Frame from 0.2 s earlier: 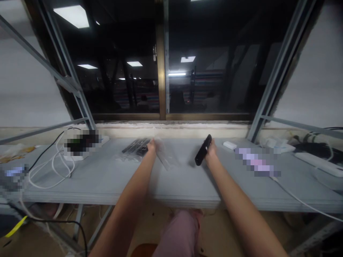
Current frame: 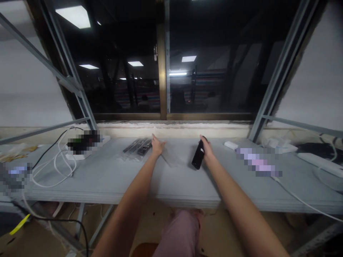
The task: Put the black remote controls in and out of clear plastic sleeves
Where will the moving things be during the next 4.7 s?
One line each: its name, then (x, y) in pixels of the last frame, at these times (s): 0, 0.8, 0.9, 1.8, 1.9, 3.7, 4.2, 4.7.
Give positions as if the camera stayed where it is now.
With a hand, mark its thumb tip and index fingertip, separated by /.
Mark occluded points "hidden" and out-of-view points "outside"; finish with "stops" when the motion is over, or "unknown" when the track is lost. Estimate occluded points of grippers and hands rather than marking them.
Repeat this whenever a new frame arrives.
black remote control: (199, 154) (192, 147) (194, 152) (176, 149) (176, 149) (179, 153) stops
black remote control: (145, 148) (145, 148) (145, 148) (145, 148) (145, 148) (165, 142) (165, 142) (170, 142)
clear plastic sleeve: (143, 150) (143, 150) (143, 150) (143, 150) (143, 150) (166, 144) (166, 143) (171, 144)
left hand: (166, 140)/(156, 134) (176, 150)/(172, 147) (176, 151)/(172, 149) (175, 148)/(172, 145) (175, 149)/(172, 146) (166, 135)/(172, 136) (160, 135)/(169, 135) (165, 135)/(172, 136)
right hand: (201, 136)/(202, 140) (192, 142)/(201, 132) (190, 144)/(201, 134) (178, 151)/(179, 146) (178, 152)/(178, 147) (176, 151)/(172, 149) (176, 150)/(173, 148) (179, 149)/(172, 143)

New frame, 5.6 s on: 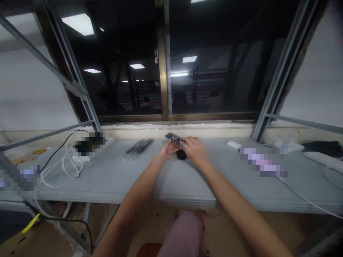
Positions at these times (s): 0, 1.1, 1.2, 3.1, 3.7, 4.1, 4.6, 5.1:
black remote control: (175, 140) (173, 143) (171, 145) (189, 149) stops
clear plastic sleeve: (176, 141) (173, 144) (168, 145) (170, 151) (170, 153) stops
left hand: (171, 139)/(178, 141) (167, 142)/(171, 141) (162, 143)/(164, 141) (173, 145)/(171, 143) (177, 153)/(174, 149) (178, 158)/(174, 148) (171, 148)/(173, 146) (174, 155)/(171, 146)
right hand: (184, 146)/(180, 143) (181, 150)/(176, 148) (180, 150)/(177, 146) (189, 148)/(188, 144) (185, 150)/(185, 146) stops

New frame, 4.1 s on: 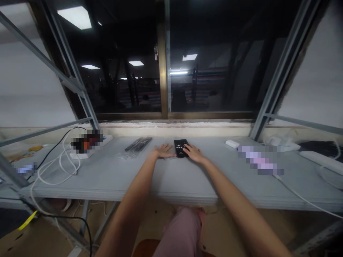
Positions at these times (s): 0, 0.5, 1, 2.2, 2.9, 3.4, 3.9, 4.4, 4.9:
black remote control: (142, 144) (142, 144) (142, 144) (147, 146) (158, 142) (169, 139) (170, 140) (174, 138) (174, 139)
clear plastic sleeve: (140, 146) (140, 146) (140, 146) (146, 148) (159, 144) (170, 141) (171, 141) (175, 140) (174, 141)
left hand: (176, 156)/(173, 147) (170, 147)/(172, 144) (173, 153)/(170, 145) (149, 144)/(143, 144) unknown
right hand: (183, 148)/(184, 145) (183, 148)/(184, 145) (183, 149)/(184, 145) (185, 148)/(187, 142) (186, 142)/(182, 135) (179, 146)/(178, 144) stops

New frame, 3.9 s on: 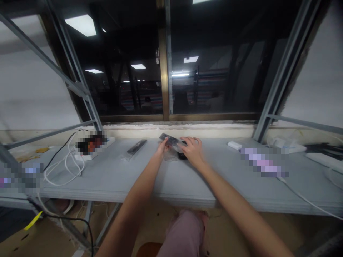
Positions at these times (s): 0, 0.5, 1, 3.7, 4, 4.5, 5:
black remote control: (172, 141) (175, 140) (175, 141) (194, 147) stops
black remote control: (137, 147) (137, 147) (137, 147) (137, 147) (137, 147) (141, 144) (144, 141)
clear plastic sleeve: (173, 143) (177, 142) (176, 142) (170, 153) stops
clear plastic sleeve: (135, 149) (135, 149) (135, 149) (135, 149) (135, 149) (140, 146) (144, 143)
left hand: (168, 138)/(170, 138) (174, 136)/(175, 139) (169, 138)/(175, 141) (173, 146)/(172, 144) (162, 142)/(164, 139) (142, 145)/(138, 144) (147, 142)/(142, 142)
right hand: (182, 148)/(178, 147) (183, 147)/(179, 144) (183, 149)/(178, 147) (197, 149)/(197, 146) stops

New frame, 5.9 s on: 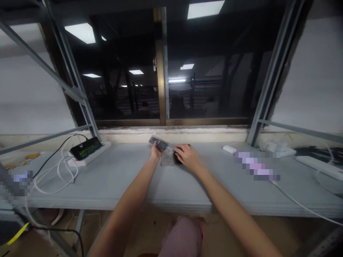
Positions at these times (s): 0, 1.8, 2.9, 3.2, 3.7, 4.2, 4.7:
black remote control: (159, 144) (172, 143) (199, 136) (198, 142) (196, 149) stops
clear plastic sleeve: (161, 146) (173, 144) (154, 147) (161, 150) (166, 156) stops
left hand: (157, 139)/(161, 140) (169, 142)/(170, 144) (148, 145)/(152, 142) (161, 142)/(159, 142) (166, 144)/(163, 143) (172, 154)/(170, 152) (155, 145)/(157, 148)
right hand: (177, 154)/(174, 151) (181, 152)/(174, 148) (208, 137)/(208, 136) unknown

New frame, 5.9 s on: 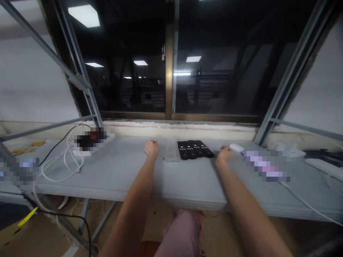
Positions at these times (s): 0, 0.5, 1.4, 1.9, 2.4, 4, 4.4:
black remote control: (205, 148) (205, 148) (205, 148) (205, 148) (205, 148) (178, 147) (177, 143)
clear plastic sleeve: (171, 151) (171, 151) (168, 131) (164, 135) hidden (154, 141) hidden
left hand: (155, 142)/(156, 144) (155, 142)/(156, 145) (160, 133)/(165, 140) (156, 130)/(169, 130) unknown
right hand: (227, 149)/(221, 147) (192, 144)/(190, 140) (176, 136)/(176, 136) (171, 146)/(168, 143) (175, 147)/(172, 142) (183, 152)/(180, 146) (179, 149)/(179, 143)

